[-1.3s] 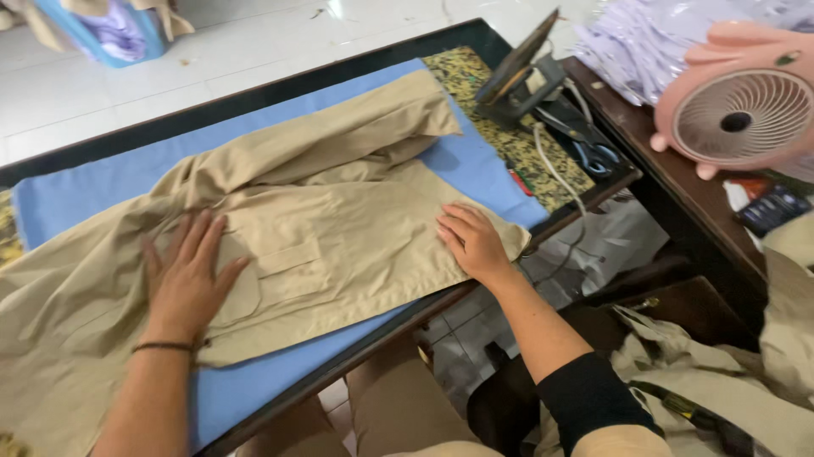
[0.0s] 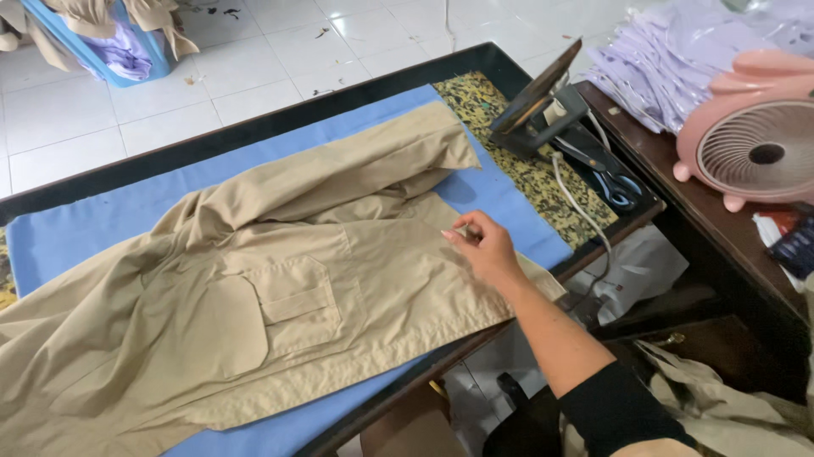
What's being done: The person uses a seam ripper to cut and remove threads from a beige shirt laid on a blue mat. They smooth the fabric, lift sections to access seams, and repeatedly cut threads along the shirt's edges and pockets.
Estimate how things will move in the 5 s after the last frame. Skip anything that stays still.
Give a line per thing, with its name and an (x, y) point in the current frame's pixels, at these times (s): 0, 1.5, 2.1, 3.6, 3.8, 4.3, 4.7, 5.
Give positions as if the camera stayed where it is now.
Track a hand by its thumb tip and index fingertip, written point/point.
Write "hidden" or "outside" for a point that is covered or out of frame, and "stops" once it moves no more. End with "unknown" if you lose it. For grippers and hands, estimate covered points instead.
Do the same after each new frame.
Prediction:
beige shirt: (273, 286) (273, 286) (243, 322) (222, 307) (230, 313) (208, 326) (219, 331) (222, 340)
black and red thread snips: (468, 232) (415, 170) (393, 183) (426, 236) (455, 245) (245, 342) (394, 270) (398, 291)
right hand: (455, 232)/(456, 223) (400, 179)/(403, 183) (381, 194)/(381, 189) (427, 237)/(408, 216) (457, 245)/(444, 226) (237, 348)/(235, 338) (370, 274)/(372, 278) (526, 227)/(522, 233)

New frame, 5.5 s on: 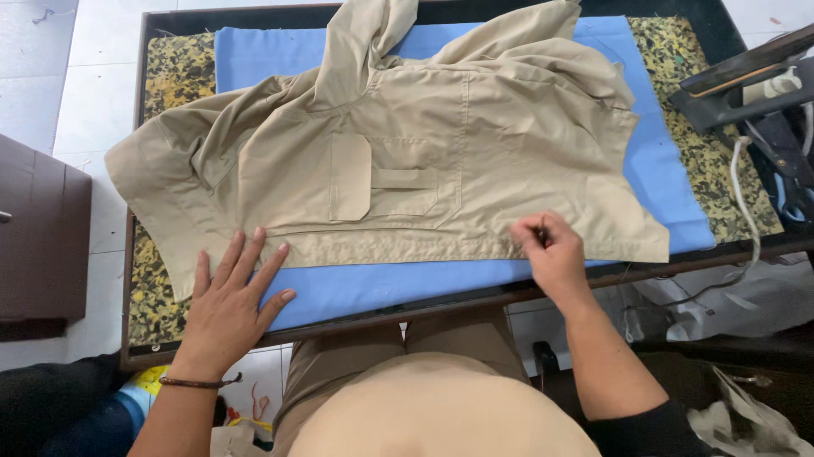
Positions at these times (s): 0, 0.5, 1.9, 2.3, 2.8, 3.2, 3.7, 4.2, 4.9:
beige shirt: (394, 159) (390, 158) (398, 157) (420, 148) (423, 143) (420, 144) (430, 143) (432, 144) (414, 147)
black and red thread snips: (543, 236) (531, 271) hidden (673, 265) (698, 269) (706, 265) (671, 268) (666, 264) (625, 139)
left hand: (292, 292)/(287, 246) (298, 289)/(289, 250) (634, 267)/(646, 253) (641, 252)/(648, 248) (641, 262)/(642, 253) (651, 246)/(645, 248) (665, 233)/(649, 236) (667, 238)/(652, 237) (583, 298)/(568, 290)
right hand: (507, 229)/(510, 232) (505, 267)/(507, 276) (685, 334)/(698, 327) (654, 256)/(661, 249) (663, 260)/(667, 258) (690, 258)/(689, 246) (659, 259)/(671, 258) (658, 256)/(667, 258) (618, 140)/(629, 142)

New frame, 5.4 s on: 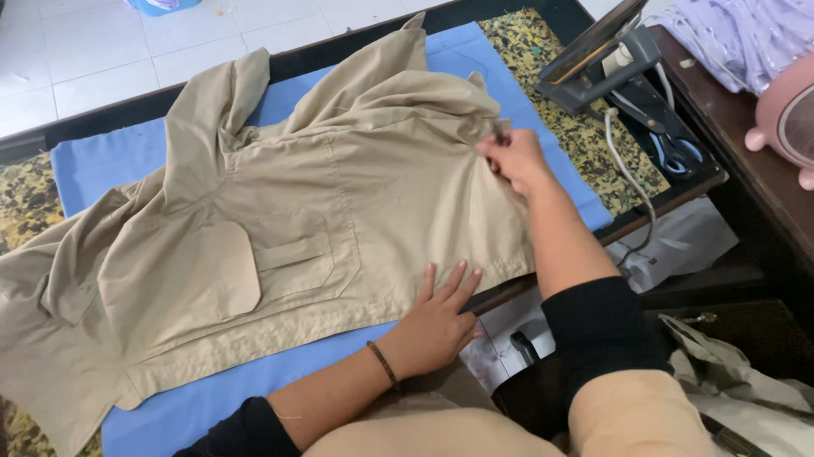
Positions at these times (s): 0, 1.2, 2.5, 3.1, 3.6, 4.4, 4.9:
beige shirt: (286, 216) (274, 229) (267, 236) (264, 240) (266, 238) (271, 238) (275, 232)
black and red thread snips: (499, 137) (570, 173) (377, 267) (332, 294) (339, 285) (347, 273) (352, 265)
left hand: (481, 332)/(463, 327) (461, 396)/(468, 386) (353, 356)/(348, 332) (331, 359)/(331, 340) (331, 362)/(328, 341) (296, 318)/(299, 316) (310, 292)/(306, 296)
right hand: (481, 146)/(487, 145) (538, 169)/(538, 170) (358, 276)/(366, 274) (315, 302)/(318, 297) (319, 297)/(325, 292) (322, 281)/(328, 281) (329, 274)/(332, 277)

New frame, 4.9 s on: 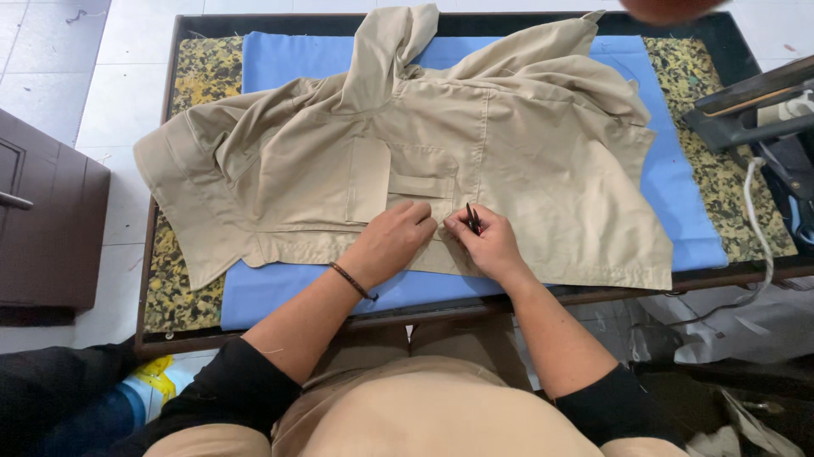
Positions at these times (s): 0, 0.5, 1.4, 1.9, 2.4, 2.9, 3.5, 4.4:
beige shirt: (410, 168) (411, 167) (421, 156) (419, 165) stops
black and red thread snips: (472, 220) (465, 230) (446, 227) (444, 234) (443, 235) (454, 231) (443, 229) (398, 201)
left hand: (428, 229)/(423, 231) (424, 223)/(423, 222) (424, 238)/(426, 225) (424, 239)/(425, 225) (423, 239)/(426, 227) (423, 238)/(426, 229) (424, 222)/(421, 221) (346, 197)/(341, 200)
right hand: (448, 221)/(449, 224) (458, 231)/(452, 216) (449, 237)/(451, 228) (447, 240)/(449, 228) (444, 239)/(446, 231) (447, 238)/(450, 228) (442, 232)/(446, 228) (388, 209)/(391, 198)

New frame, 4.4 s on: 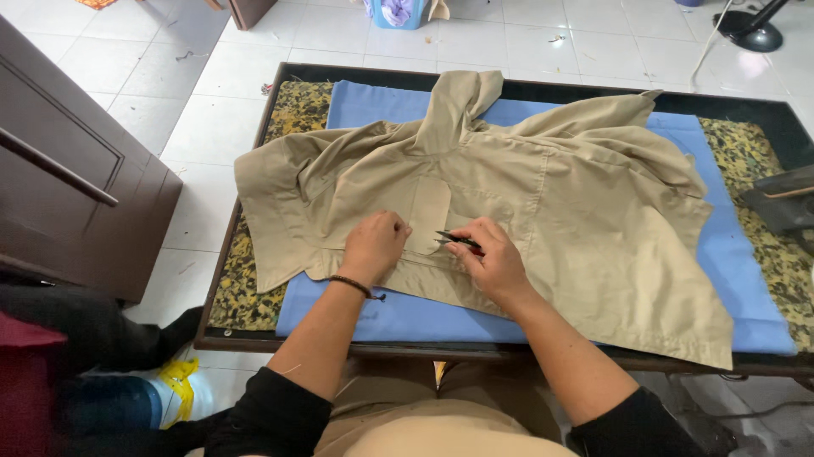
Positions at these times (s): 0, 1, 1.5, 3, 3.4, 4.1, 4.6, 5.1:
black and red thread snips: (458, 240) (438, 224) (443, 229) (425, 223) (430, 228) (446, 238) (443, 238) (425, 244)
left hand: (406, 231)/(399, 234) (399, 233)/(394, 234) (406, 235)/(405, 246) (409, 228)/(405, 231) (394, 221)/(393, 226) (330, 266)/(333, 262) (352, 250)/(349, 257) (340, 240)/(335, 252)
right hand: (448, 245)/(451, 236) (435, 230)/(440, 217) (436, 230)/(441, 219) (428, 227)/(433, 222) (430, 230)/(433, 226) (433, 246)/(439, 229) (432, 242)/(437, 232) (411, 252)/(416, 233)

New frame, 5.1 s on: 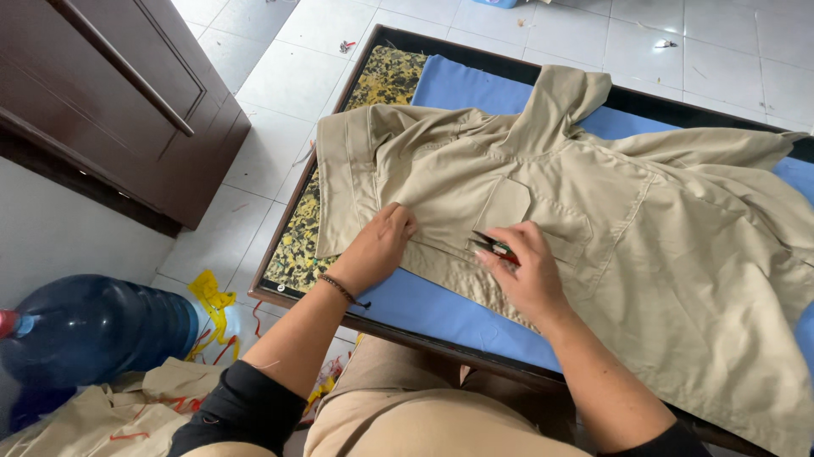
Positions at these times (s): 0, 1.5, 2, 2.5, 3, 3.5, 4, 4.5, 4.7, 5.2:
beige shirt: (572, 228) (569, 230) (571, 230) (563, 224) (562, 217) (555, 214) (547, 221) (550, 227) stops
black and red thread snips: (495, 248) (466, 224) (468, 227) (465, 242) (465, 243) (465, 242) (547, 174) (623, 111) (641, 131) (647, 145)
left hand: (407, 223)/(399, 233) (438, 242)/(440, 240) (427, 227)/(425, 229) (285, 239)/(284, 222) (340, 188)/(335, 194) (273, 182)/(266, 191) (335, 184)/(327, 157) (526, 146)/(549, 143) (577, 138)/(588, 135) (568, 138)/(567, 142)
right hand: (478, 252)/(488, 234) (462, 237)/(467, 237) (463, 241)/(465, 240) (452, 253)/(458, 245) (452, 253)/(461, 246) (451, 246)/(458, 240) (583, 83)/(544, 71) (588, 124)/(594, 121) (606, 128)/(610, 128) (614, 138)/(616, 140)

